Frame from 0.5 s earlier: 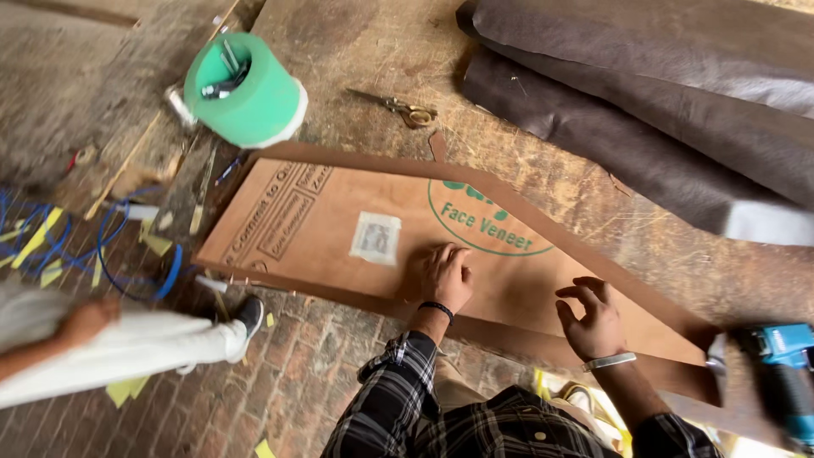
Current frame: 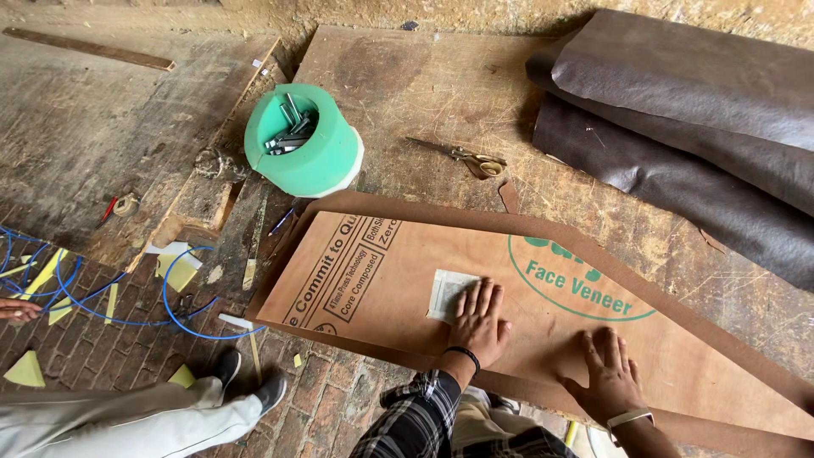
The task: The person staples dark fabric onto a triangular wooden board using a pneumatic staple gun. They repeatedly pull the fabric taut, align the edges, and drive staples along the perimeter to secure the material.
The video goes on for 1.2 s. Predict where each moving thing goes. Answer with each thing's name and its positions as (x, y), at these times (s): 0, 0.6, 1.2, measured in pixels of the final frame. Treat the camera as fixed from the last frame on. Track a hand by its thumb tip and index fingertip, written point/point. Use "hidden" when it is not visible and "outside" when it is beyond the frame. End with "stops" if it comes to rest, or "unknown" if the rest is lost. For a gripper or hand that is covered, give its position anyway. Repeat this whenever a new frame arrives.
left hand: (508, 324)/(498, 284) (483, 335)/(487, 312) (297, 332)/(303, 323)
right hand: (562, 378)/(587, 327) (561, 351)/(585, 317) (333, 337)/(341, 321)

